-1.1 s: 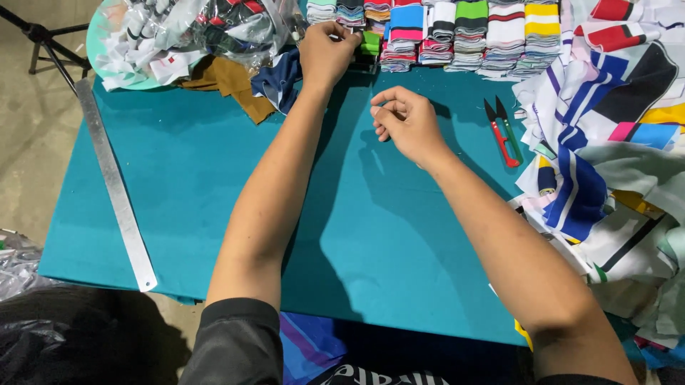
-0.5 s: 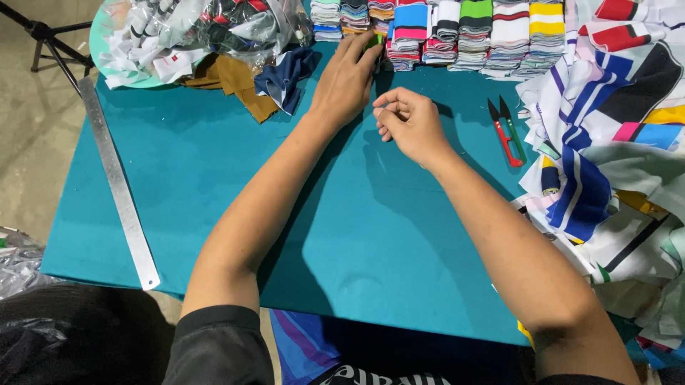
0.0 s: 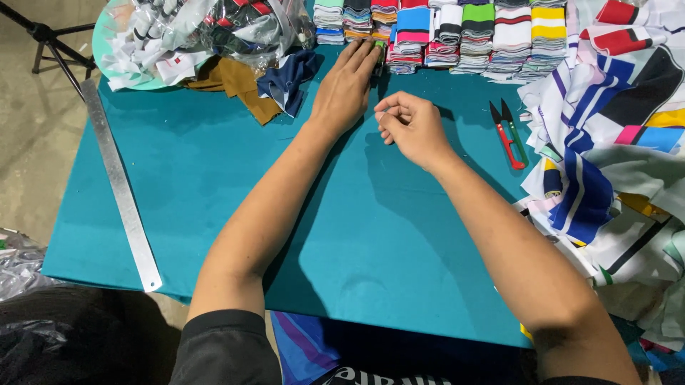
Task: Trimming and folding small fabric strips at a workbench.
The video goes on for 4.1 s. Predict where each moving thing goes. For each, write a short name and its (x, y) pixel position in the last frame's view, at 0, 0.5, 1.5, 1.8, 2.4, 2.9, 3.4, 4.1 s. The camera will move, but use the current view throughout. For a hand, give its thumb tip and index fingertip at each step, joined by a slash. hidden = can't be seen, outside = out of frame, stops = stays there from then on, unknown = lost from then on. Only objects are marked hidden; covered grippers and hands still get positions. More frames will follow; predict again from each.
blue fabric strip with white stripes: (575, 149) (575, 149) (575, 149) (575, 149) (575, 149) (575, 149) (568, 164) (440, 201)
left hand: (364, 75)/(378, 47) (380, 73)/(385, 44) (497, 353)/(507, 313) (498, 350)/(507, 311) (337, 100)/(352, 89) (542, 128)/(532, 121) (547, 171)/(558, 166) (400, 179)/(402, 179)
right hand: (379, 115)/(376, 115) (380, 115)/(375, 118) (587, 239)/(596, 223) (638, 176)/(637, 174) (573, 268)/(563, 255) (654, 289)/(675, 281) (594, 303)/(575, 316) (615, 297)/(597, 270)

